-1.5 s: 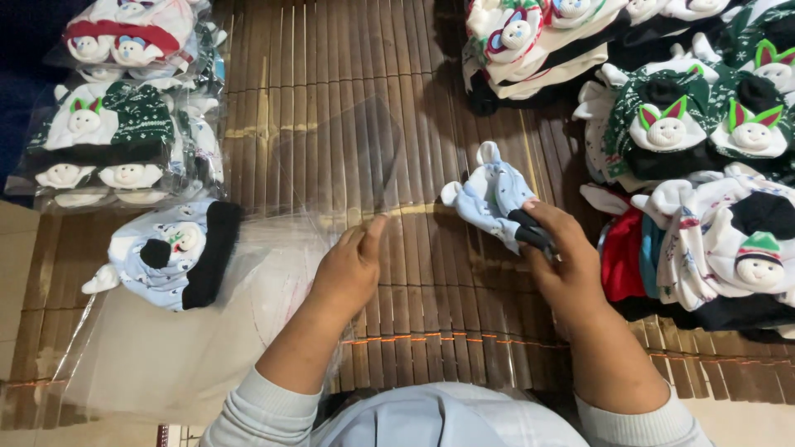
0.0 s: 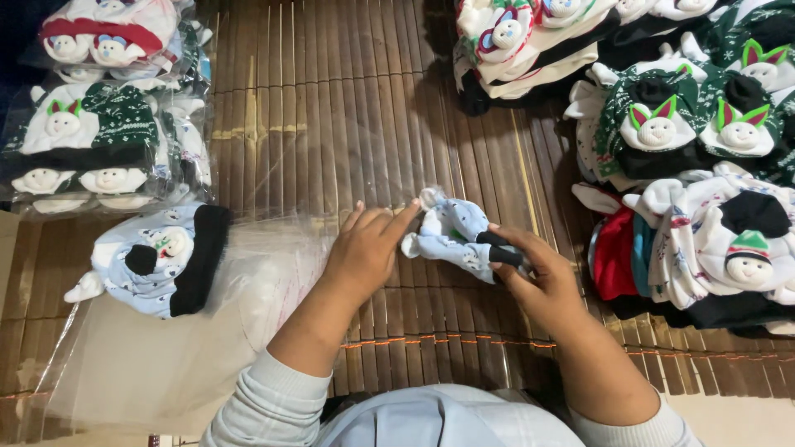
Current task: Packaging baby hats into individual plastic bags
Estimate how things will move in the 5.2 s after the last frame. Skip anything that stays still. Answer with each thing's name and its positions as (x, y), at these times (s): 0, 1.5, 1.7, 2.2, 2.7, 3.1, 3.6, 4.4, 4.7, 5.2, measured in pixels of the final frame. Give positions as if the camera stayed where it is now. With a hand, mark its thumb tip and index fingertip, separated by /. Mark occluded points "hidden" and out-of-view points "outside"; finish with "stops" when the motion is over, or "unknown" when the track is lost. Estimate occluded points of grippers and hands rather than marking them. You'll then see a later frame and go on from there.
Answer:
light blue baby hat set with green elf face: (460, 238) (423, 220) (423, 221) (421, 215) (418, 189) (411, 176) (424, 169) (410, 178) (410, 184) (412, 192)
clear plastic bag: (366, 180) (400, 177) (403, 182) (405, 183) (423, 193) (421, 193) (432, 194) (426, 201) (425, 204) (425, 212)
left hand: (395, 235)/(418, 203) (471, 260)/(492, 232) (467, 261)/(483, 224) (464, 262)/(473, 220) (488, 278)/(495, 235) (501, 277)/(502, 234) (487, 313)/(476, 265) (447, 282)/(447, 284) (438, 285)/(441, 281) (438, 285)/(440, 282)
right hand: (490, 267)/(491, 233) (457, 281)/(468, 253) (454, 293)/(467, 262) (457, 273)/(466, 258) (479, 248)/(456, 212) (464, 242)/(458, 204) (446, 222)/(457, 188) (438, 226)/(451, 190) (429, 233)/(454, 181) (434, 247)/(426, 217)

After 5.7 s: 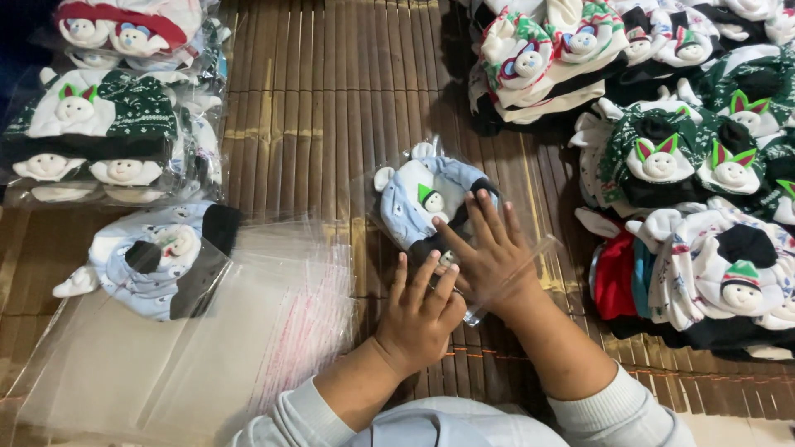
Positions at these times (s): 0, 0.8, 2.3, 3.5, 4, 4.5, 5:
clear plastic bag: (445, 223) (440, 222) (436, 229) (432, 227) (429, 240) (428, 236) (426, 242)
left hand: (457, 303)/(455, 296) (463, 315)/(488, 290) (384, 247)/(365, 226) (370, 242)/(365, 217) (432, 205)/(415, 168) (429, 213)/(414, 172) (424, 210)/(413, 166)
right hand: (441, 265)/(439, 214) (412, 260)/(408, 216) (499, 234)/(500, 235) (500, 253)/(503, 247) (438, 200)/(435, 168) (434, 207)/(433, 170) (436, 210)/(426, 169)

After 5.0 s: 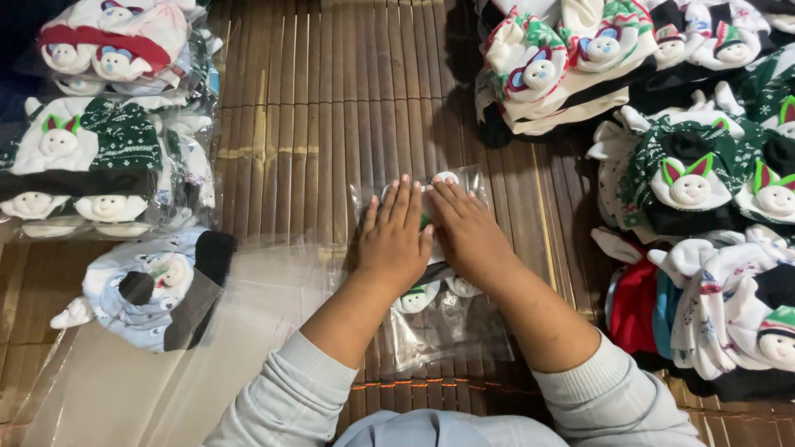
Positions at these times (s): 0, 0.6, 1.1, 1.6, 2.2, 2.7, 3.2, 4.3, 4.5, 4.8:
light blue baby hat set with green elf face: (427, 233) (426, 235) (437, 249) (432, 237) (427, 244) (426, 233) (430, 232) stops
left hand: (428, 232)/(416, 186) (428, 231)/(415, 186) (426, 239)/(431, 200) (441, 264)/(428, 219) (426, 317)/(415, 234) (425, 299)/(417, 225) (417, 317)/(398, 247) (367, 297)/(354, 261) (369, 295)/(353, 273) (378, 294)/(368, 286)
right hand: (441, 232)/(429, 190) (433, 225)/(427, 187) (446, 232)/(441, 197) (437, 261)/(438, 221) (453, 309)/(448, 239) (450, 288)/(450, 228) (464, 325)/(475, 247) (505, 286)/(507, 279) stops

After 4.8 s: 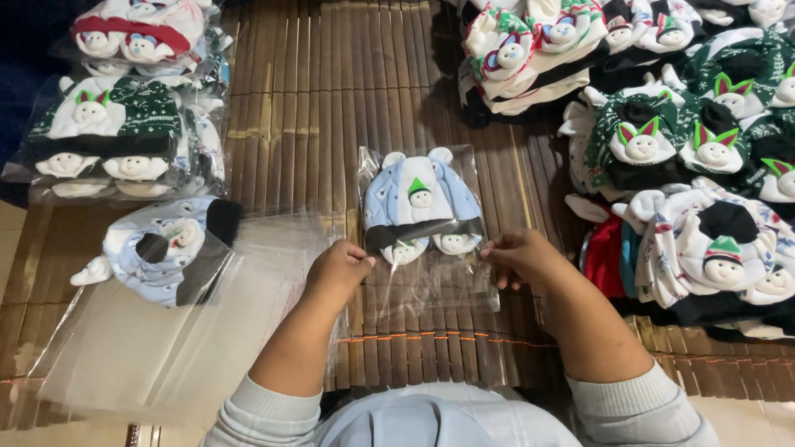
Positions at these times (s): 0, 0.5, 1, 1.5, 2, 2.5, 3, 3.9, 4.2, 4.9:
light blue baby hat set with green elf face: (422, 205) (424, 205) (424, 206) (427, 202) (432, 181) (429, 196) (429, 190) (427, 188) (420, 192) (420, 192)
clear plastic bag: (425, 228) (425, 229) (424, 227) (428, 208) (432, 183) (429, 197) (429, 190) (427, 188) (420, 192) (420, 192)
left hand: (370, 265)/(360, 260) (376, 265)/(363, 250) (377, 269)/(363, 246) (369, 257)/(356, 231) (364, 251)/(357, 232) (370, 255)/(373, 226) (372, 245)/(364, 213) (364, 233)/(361, 205) (360, 239)/(357, 218) (420, 181)/(412, 146)
right hand: (488, 254)/(491, 252) (487, 253)/(487, 250) (485, 257)/(484, 253) (491, 251)/(491, 247) (501, 241)/(506, 236) (484, 248)/(487, 243) (490, 241)/(489, 241) (494, 238)/(498, 237) (487, 240)/(496, 240) (428, 177)/(433, 149)

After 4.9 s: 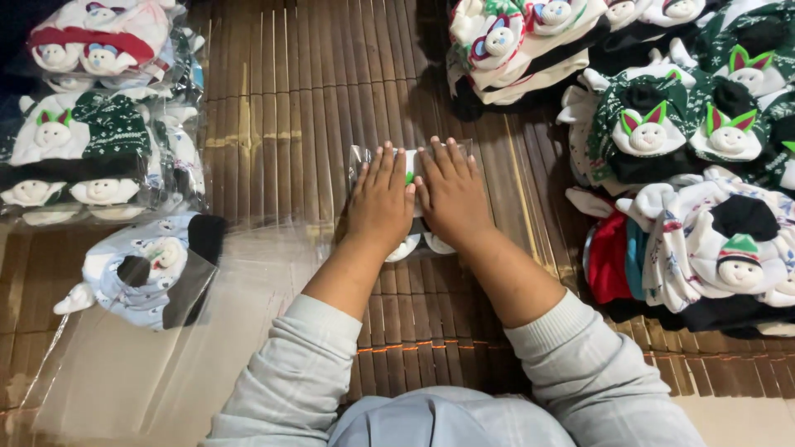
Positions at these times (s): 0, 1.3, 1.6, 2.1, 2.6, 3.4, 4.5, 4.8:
light blue baby hat set with green elf face: (416, 196) (416, 196) (416, 196) (416, 196) (416, 196) (404, 206) (415, 234) (403, 241)
clear plastic bag: (416, 196) (416, 196) (416, 196) (416, 196) (416, 196) (404, 206) (415, 234) (403, 241)
left hand: (411, 186)/(401, 150) (408, 194)/(393, 158) (407, 195)/(394, 157) (398, 186)/(378, 153) (414, 197)/(387, 153) (427, 227)/(398, 185) (361, 272)/(342, 300) (335, 260)/(335, 266)
right hand: (419, 182)/(423, 152) (414, 191)/(407, 158) (413, 191)/(407, 158) (416, 184)/(416, 150) (403, 193)/(403, 155) (405, 225)/(404, 186) (412, 295)/(393, 247) (409, 296)/(394, 247)

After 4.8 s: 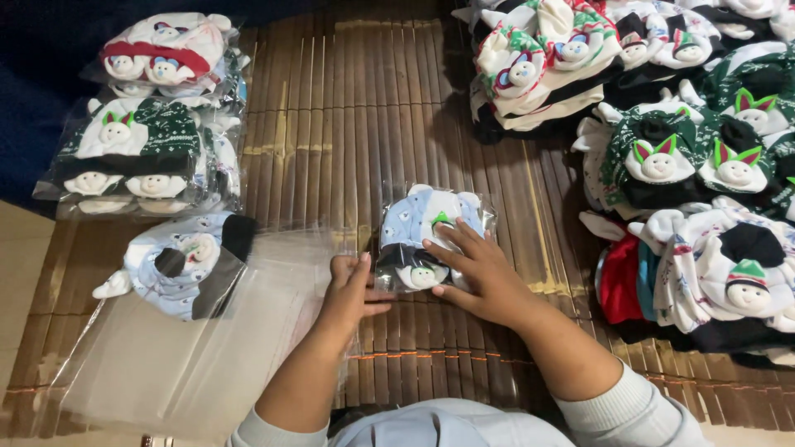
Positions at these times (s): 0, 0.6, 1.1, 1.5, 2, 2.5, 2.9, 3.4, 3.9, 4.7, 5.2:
light blue baby hat set with green elf face: (432, 238) (433, 237) (371, 122) (331, 83) (321, 81) (312, 65) (312, 62) (313, 72) stops
clear plastic bag: (432, 238) (435, 237) (371, 122) (331, 83) (321, 81) (312, 65) (312, 62) (313, 72) stops
left hand: (363, 254)/(361, 262) (405, 239)/(394, 232) (335, 120)/(335, 105) (291, 70)/(281, 49) (333, 136)/(336, 88) (316, 105)/(327, 74) (319, 99)/(325, 70) (357, 130)/(344, 97) (357, 132)/(344, 100) (361, 134)/(340, 103) (426, 87)/(400, 64)
right hand: (433, 292)/(422, 245) (433, 304)/(417, 267) (468, 260)/(463, 227) (469, 256)/(460, 234) (459, 263)/(455, 243) (456, 261)/(453, 244) (444, 269)/(449, 228) (435, 283)/(443, 228) (436, 286)/(443, 232) (457, 277)/(452, 230) (503, 222)/(510, 205)

